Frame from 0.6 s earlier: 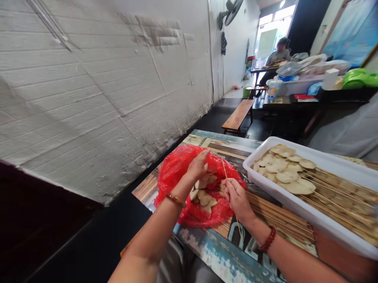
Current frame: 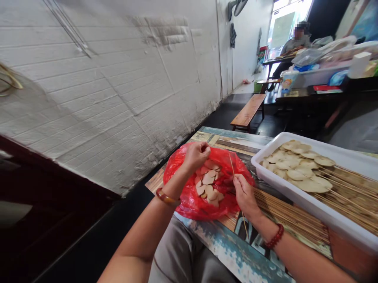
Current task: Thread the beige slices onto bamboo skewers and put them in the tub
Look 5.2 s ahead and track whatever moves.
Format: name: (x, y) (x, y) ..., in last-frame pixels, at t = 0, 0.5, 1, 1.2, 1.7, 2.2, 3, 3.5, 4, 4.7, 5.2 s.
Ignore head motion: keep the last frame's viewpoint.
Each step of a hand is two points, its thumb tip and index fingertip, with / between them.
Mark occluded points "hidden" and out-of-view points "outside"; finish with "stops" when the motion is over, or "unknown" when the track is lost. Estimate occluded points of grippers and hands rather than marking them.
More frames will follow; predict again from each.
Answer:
bamboo skewer: (238, 194) (237, 192) (237, 194) (237, 195) (237, 198) (233, 196) (233, 220) (238, 230) (238, 229) (237, 226) (237, 225)
beige oval slice: hidden hidden hidden hidden hidden (207, 186) (205, 191) (210, 193) stops
left hand: (209, 149)/(211, 151) (213, 160)/(216, 156) (213, 164)/(211, 163) (209, 167)/(208, 166) (196, 182)/(199, 181) (203, 189)/(204, 187) (204, 195)/(207, 187) (209, 197)/(210, 189) (211, 196)/(210, 188) (211, 197)/(210, 189) (213, 197)/(213, 190)
right hand: (235, 178)/(231, 182) (234, 176)/(229, 179) (234, 176)/(227, 177) (234, 176)/(227, 178) (234, 180)/(229, 183) (229, 186)/(224, 183) (224, 207)/(220, 198) (234, 225)/(227, 215) stops

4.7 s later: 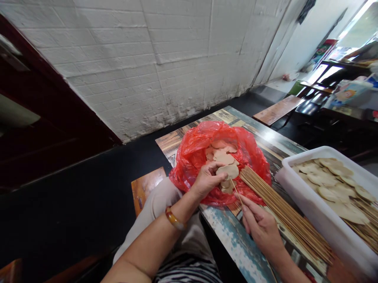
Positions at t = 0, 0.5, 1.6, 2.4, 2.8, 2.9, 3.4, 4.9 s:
beige oval slice: (229, 171) (229, 172) (231, 177) (231, 182) (232, 182) (232, 182) (233, 183) (228, 180)
left hand: (230, 176)/(228, 168) (231, 177)/(230, 170) (234, 182)/(234, 174) (229, 180)/(226, 182) (230, 181)/(226, 184) (230, 181)/(226, 185) (233, 183)/(229, 186) (228, 180)/(226, 181)

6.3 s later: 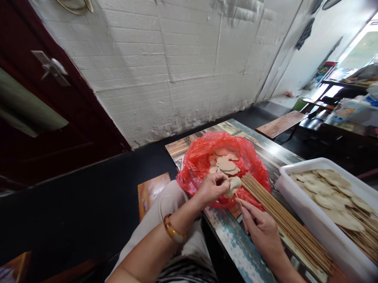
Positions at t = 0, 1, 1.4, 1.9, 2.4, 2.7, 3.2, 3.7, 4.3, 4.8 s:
bamboo skewer: (245, 214) (251, 220) (243, 214) (242, 214) (243, 213) (245, 213) (253, 207) (251, 204) (243, 207) (239, 204)
beige oval slice: (233, 184) (243, 185) (232, 179) (232, 181) (237, 186) (240, 190) (247, 184) (247, 183) (237, 189) (233, 189)
left hand: (230, 184)/(231, 188) (242, 185)/(245, 183) (231, 173)/(236, 175) (237, 180)/(236, 177) (241, 185)/(240, 184) (243, 188)/(243, 187) (222, 164)/(221, 164) (226, 164)/(225, 164) (226, 168)/(224, 164) (224, 168)/(222, 165)
right hand: (243, 210)/(236, 201) (245, 205)/(239, 206) (240, 211)/(233, 207) (240, 212)/(235, 211) (241, 211)/(236, 213) (243, 209)/(239, 209) (252, 203)/(246, 202) (250, 204)/(245, 202) (241, 208)/(237, 206) (238, 207)/(235, 206)

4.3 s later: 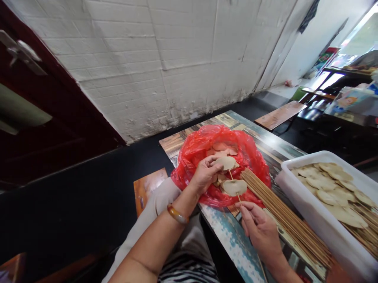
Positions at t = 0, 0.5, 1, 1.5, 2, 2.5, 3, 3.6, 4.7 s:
bamboo skewer: (242, 206) (237, 203) (237, 204) (238, 204) (238, 203) (238, 203) (238, 202) (239, 201) (236, 196)
left hand: (223, 165)/(221, 161) (222, 165)/(220, 161) (223, 166)/(221, 162) (225, 169)/(225, 165) (226, 171)/(228, 162) (227, 172)/(229, 164) (230, 175)/(228, 161) (226, 167)/(224, 159) (222, 165)/(221, 159)

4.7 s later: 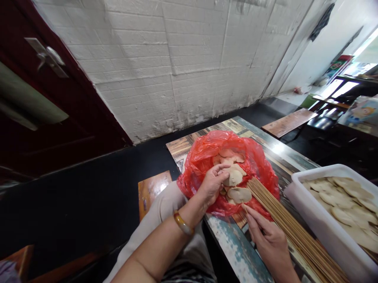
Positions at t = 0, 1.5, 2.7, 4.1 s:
bamboo skewer: (244, 207) (244, 207) (246, 208) (252, 216)
beige rounded slice: (233, 177) (233, 175) (235, 176) (243, 180)
left hand: (231, 173)/(230, 167) (230, 174)/(227, 166) (233, 178)/(230, 168) (246, 186)/(248, 180)
right hand: (248, 218)/(242, 208) (247, 218)/(242, 206) (248, 216)/(243, 207) (251, 215)/(246, 216)

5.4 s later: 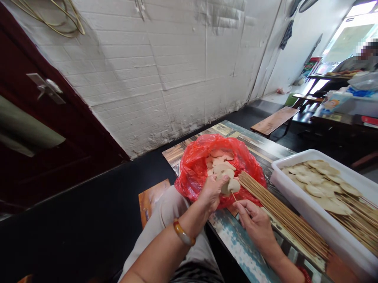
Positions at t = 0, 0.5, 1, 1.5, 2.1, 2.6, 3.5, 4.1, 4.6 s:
bamboo skewer: (238, 205) (242, 204) (246, 202) (245, 200) (245, 198) (245, 198) (239, 202) (237, 202) (236, 202)
beige oval slice: (233, 186) (240, 193) (243, 190) (242, 190) (243, 189) (243, 189) (237, 194) (234, 195) (234, 196)
beige rounded slice: (226, 176) (234, 183) (238, 180) (237, 180) (238, 179) (238, 180) (231, 184) (228, 185) (227, 186)
beige elongated slice: hidden hidden (224, 167) (225, 168) (221, 170) (221, 167) (215, 164) stops
left hand: (231, 174)/(232, 173) (238, 181)/(241, 181) (220, 170)/(219, 167) (219, 169)/(221, 170) (220, 171)/(220, 170) (222, 174)/(222, 175) (215, 166)/(215, 165) stops
right hand: (237, 206)/(236, 213) (240, 204)/(239, 212) (245, 200)/(242, 205) (244, 201)/(241, 206) (245, 200)/(242, 204) (245, 200)/(241, 201) (239, 205)/(237, 210) (236, 206)/(236, 213) (236, 205)/(235, 212)

